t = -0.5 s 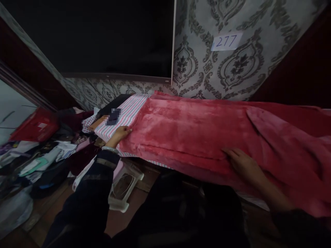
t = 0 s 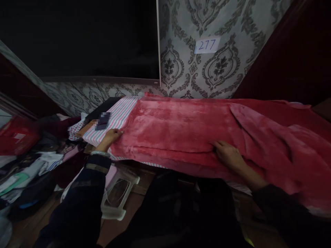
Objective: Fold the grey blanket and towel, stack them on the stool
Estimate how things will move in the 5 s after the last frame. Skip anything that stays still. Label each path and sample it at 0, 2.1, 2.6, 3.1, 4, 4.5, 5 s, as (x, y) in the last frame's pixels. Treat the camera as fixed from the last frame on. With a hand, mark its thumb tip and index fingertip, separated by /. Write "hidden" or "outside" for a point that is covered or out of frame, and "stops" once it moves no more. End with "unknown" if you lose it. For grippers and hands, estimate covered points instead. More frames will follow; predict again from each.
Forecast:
red plush blanket: (215, 130) (210, 110) (210, 121) (211, 125) (205, 125) (202, 127) (197, 124)
left hand: (123, 131)/(119, 135) (117, 102)/(118, 104) (123, 130)/(121, 134) (122, 132)/(122, 135) (120, 136)/(120, 138) (130, 118)/(129, 120) (139, 106)/(140, 109)
right hand: (218, 147)/(209, 143) (228, 115)/(221, 108) (218, 137)/(211, 133) (216, 141)/(209, 138) (206, 144)/(197, 142) (155, 142)/(149, 134) (151, 147)/(146, 138)

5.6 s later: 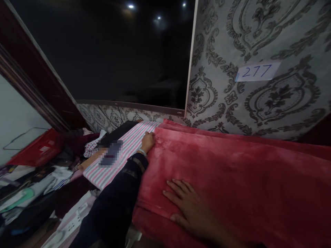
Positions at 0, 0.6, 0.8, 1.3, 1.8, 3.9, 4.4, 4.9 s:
red plush blanket: (256, 189) (264, 195) (263, 194) (275, 205) (283, 216) (216, 168) (224, 175) (235, 183)
left hand: (155, 136)/(156, 134) (163, 145)/(164, 139) (157, 162)/(159, 150) (137, 172)/(137, 161) (126, 192)/(124, 187) (190, 164)/(186, 152) stops
right hand: (169, 219)/(163, 193) (170, 217)/(164, 192) (171, 216)/(164, 193) (184, 220)/(173, 196) (217, 222)/(200, 200) unknown

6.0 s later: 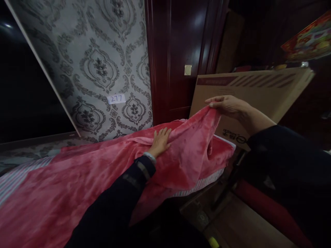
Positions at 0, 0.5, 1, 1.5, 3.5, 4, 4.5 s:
red plush blanket: (122, 165) (140, 162) (135, 153) (126, 160) hidden (134, 160) (133, 160)
left hand: (168, 142)/(170, 132) (158, 119)/(159, 117) (177, 125)/(181, 124) (161, 128)/(163, 129) (175, 131)/(179, 130) (152, 174)/(154, 171) (159, 173)/(162, 169)
right hand: (208, 106)/(204, 103) (205, 109)/(203, 107) (184, 120)/(184, 124) (205, 158)/(199, 153) unknown

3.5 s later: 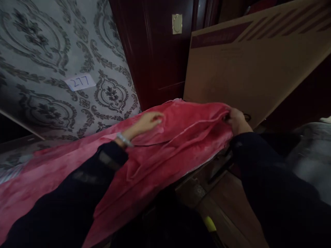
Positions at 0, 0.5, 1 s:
left hand: (160, 121)/(164, 118) (137, 175)/(141, 169) (145, 172)/(149, 166)

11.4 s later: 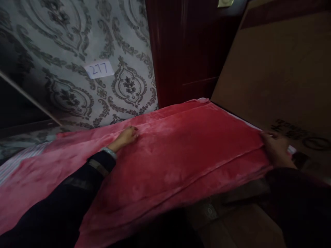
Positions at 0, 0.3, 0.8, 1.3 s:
red plush blanket: (124, 165) (140, 154) (168, 148) (183, 145)
left hand: (137, 134)/(138, 131) (158, 119)/(157, 118) (189, 109)/(187, 108) (204, 107)/(207, 104)

